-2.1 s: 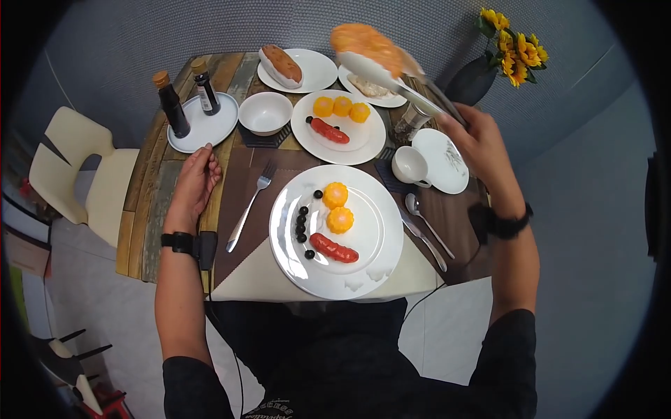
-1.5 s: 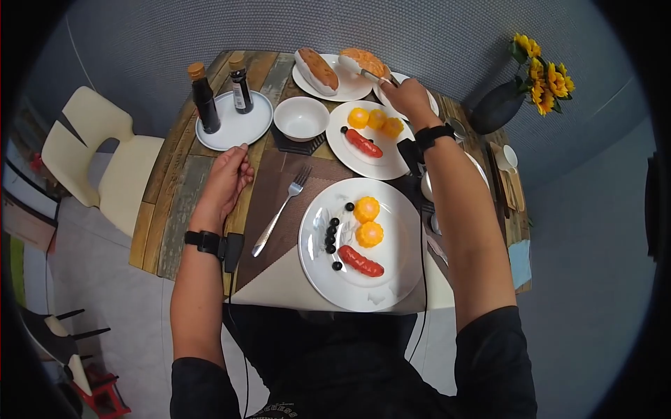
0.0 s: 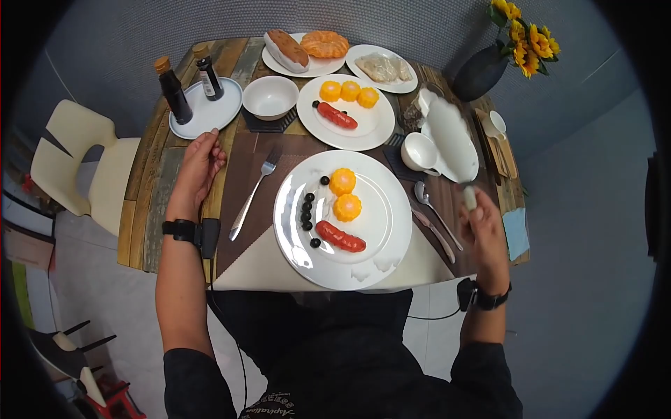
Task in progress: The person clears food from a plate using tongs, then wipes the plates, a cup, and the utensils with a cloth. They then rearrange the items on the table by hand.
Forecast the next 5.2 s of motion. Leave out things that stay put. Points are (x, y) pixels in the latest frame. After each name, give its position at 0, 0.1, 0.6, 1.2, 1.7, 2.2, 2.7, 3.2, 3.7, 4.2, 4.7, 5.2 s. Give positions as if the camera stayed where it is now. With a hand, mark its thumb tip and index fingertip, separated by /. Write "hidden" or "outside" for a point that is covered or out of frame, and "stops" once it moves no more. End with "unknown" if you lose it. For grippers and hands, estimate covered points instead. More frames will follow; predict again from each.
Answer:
metal tongs with white tips: (453, 147) (429, 177) (402, 231) (399, 235) (412, 136) (378, 98) (400, 123) (393, 202) (398, 188) (400, 103) (407, 106) (396, 251)
corn cob piece: (347, 207) (347, 207) (347, 207) (348, 212) (367, 102) (341, 79) stops
corn cob piece: (342, 181) (342, 181) (342, 181) (342, 181) (342, 181) (342, 181) (342, 181) (342, 181) (352, 163) (365, 84) stops
right hand: (476, 202)/(457, 187) (463, 230)/(450, 210) (426, 261)/(435, 240) (420, 262)/(430, 243) (439, 166)/(446, 153) (394, 114)/(408, 124) (427, 158)/(434, 150) (417, 226)/(426, 208) (427, 216)/(433, 201) (419, 119)/(428, 128) (428, 129)/(437, 128) (425, 274)/(433, 247)

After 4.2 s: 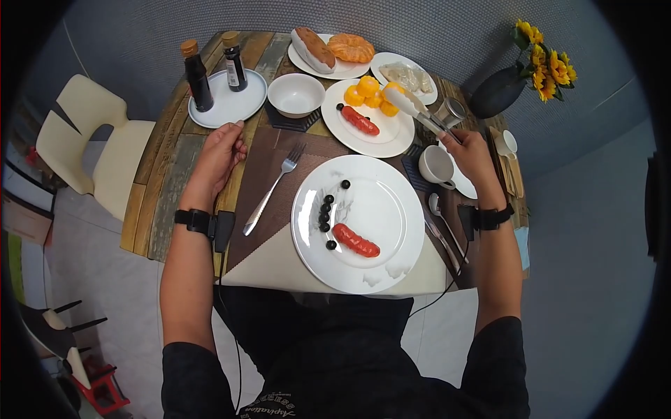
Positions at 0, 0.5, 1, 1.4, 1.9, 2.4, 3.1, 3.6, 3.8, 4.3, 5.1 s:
metal tongs with white tips: (424, 115) (431, 119) (410, 259) (408, 259) (417, 177) (395, 147) (387, 212) (373, 235) (377, 236) (372, 225) (369, 228)
red sausage: (355, 242) (355, 242) (355, 242) (357, 240) (373, 149) (353, 126) stops
bunch of dark berries: (325, 214) (325, 214) (325, 214) (325, 214) (325, 214) (325, 214) (325, 214) (325, 214) (325, 212) (327, 206) (341, 211)
right hand: (441, 133)/(448, 142) (450, 144)/(457, 144) (437, 283)/(445, 258) (434, 281)/(440, 265) (447, 207)/(453, 193) (419, 172)/(429, 161) (411, 243)/(417, 223) (398, 268)/(406, 233) (400, 271)/(407, 234) (396, 259)/(405, 230) (396, 256)/(402, 240)

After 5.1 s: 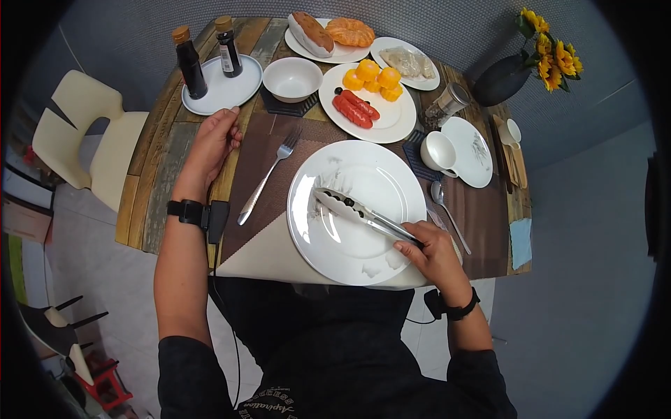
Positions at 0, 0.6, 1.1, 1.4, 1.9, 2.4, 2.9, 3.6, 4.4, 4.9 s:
metal tongs with white tips: (369, 217) (399, 181) (410, 116) (407, 113) (497, 135) (481, 185) (482, 191) stops
bunch of dark berries: (340, 199) (382, 159) (390, 97) (373, 104) stops
glass pepper jar with metal lid: (447, 106) (447, 106) (447, 106) (447, 106) (447, 106) (447, 106) (447, 106) (447, 106) (464, 82) (239, 38)
left hand: (237, 107)/(234, 123) (236, 107)/(234, 122) (237, 107)/(235, 123) (237, 108)/(235, 124) (237, 107)/(234, 124) (235, 108)/(232, 123) (237, 108)/(234, 123) (456, 90)/(439, 80) (474, 89)/(460, 55) (258, 26)/(229, 4)
right hand: (396, 246)/(403, 230) (427, 213)/(433, 203) (431, 138)/(441, 133) (426, 137)/(438, 128) (500, 173)/(507, 163) (485, 207)/(499, 207) (499, 227)/(499, 234) (490, 246)/(485, 254) stops

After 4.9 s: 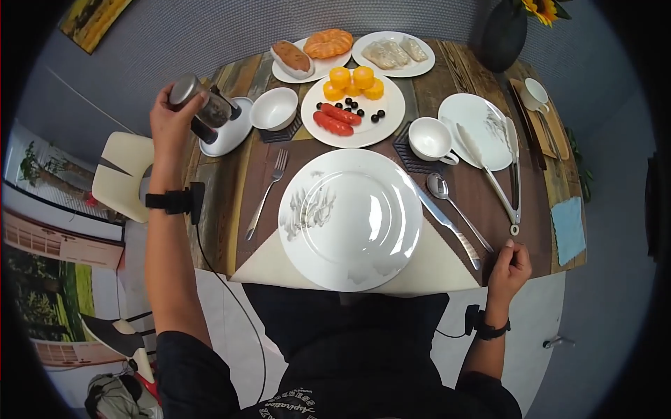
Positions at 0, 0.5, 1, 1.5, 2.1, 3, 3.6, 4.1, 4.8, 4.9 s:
glass pepper jar with metal lid: (201, 102) (213, 124) stops
left hand: (204, 92)/(184, 80) (213, 115)/(194, 109) (220, 117)/(191, 104) (200, 144)/(186, 143) (227, 146)/(224, 163) (223, 151)/(225, 159) stops

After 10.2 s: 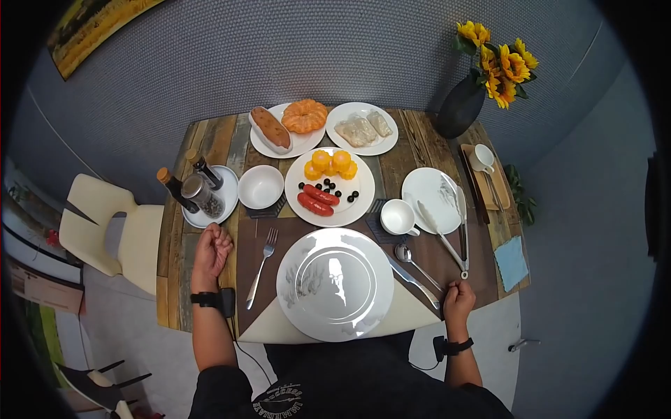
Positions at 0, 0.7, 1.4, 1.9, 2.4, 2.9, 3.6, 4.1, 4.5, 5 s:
light blue cloth: (512, 263) (512, 263) (512, 263) (512, 263) (512, 263) (512, 263) (514, 258) (501, 269) stops
right hand: (457, 287)/(452, 288) (458, 286)/(454, 286) (457, 286)/(453, 286) (458, 286)/(454, 286) (458, 286)/(454, 286) (459, 286)/(456, 284) (514, 271)/(515, 271) (503, 277)/(497, 286) (502, 276)/(497, 287) (502, 278)/(500, 279)

